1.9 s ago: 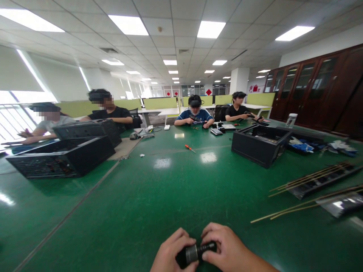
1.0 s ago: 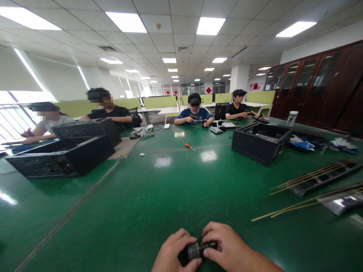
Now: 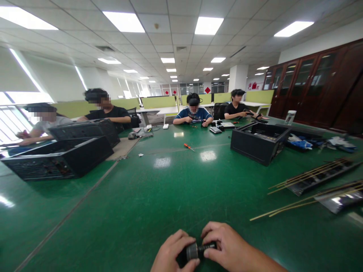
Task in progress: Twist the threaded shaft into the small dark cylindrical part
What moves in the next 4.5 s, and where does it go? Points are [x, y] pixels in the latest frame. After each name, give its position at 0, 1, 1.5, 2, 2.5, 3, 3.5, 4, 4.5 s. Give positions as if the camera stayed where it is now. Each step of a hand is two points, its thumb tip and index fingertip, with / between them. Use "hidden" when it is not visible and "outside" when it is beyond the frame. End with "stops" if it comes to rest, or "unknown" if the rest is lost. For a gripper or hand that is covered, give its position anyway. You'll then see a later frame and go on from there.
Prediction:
small dark cylindrical part: [189, 253] [188, 251] [188, 251] [187, 249] [186, 247] [185, 246] [184, 245] stops
black threaded shaft: [207, 246] [207, 245] [207, 244] [207, 242] [207, 240] [206, 239] stops
left hand: [193, 261]/[197, 245] [193, 256]/[197, 242] [193, 258]/[196, 244] [192, 256]/[196, 242] [191, 254]/[193, 240] [190, 253]/[192, 239] [188, 251]/[192, 238] stops
right hand: [207, 258]/[200, 253] [208, 255]/[201, 251] [209, 253]/[202, 250] [210, 250]/[203, 247] [210, 247]/[205, 245] [211, 247]/[206, 244] [212, 245]/[207, 242] [212, 245]/[208, 242] [214, 245]/[211, 241]

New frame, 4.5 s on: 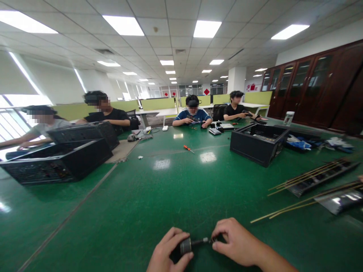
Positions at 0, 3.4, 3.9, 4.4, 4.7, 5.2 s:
small dark cylindrical part: [184, 246] hidden [157, 245] [183, 254] [186, 255] [187, 255]
black threaded shaft: [206, 240] hidden [160, 240] [198, 243] [202, 247] [203, 247]

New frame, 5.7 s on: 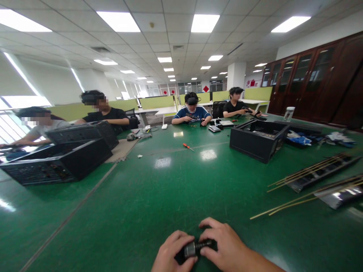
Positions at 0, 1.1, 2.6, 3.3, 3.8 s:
right hand: [205, 254]/[199, 247] [205, 255]/[199, 247] [209, 251]/[202, 245] [210, 248]/[205, 243] [211, 247]/[205, 242]

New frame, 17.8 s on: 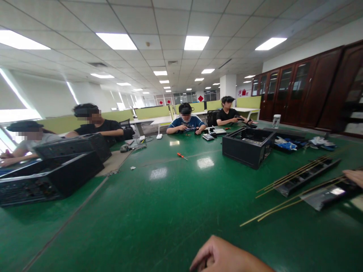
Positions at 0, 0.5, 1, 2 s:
black threaded shaft: hidden hidden [181, 255] [198, 256]
right hand: outside outside outside/[190, 238] [195, 270]/[190, 262]

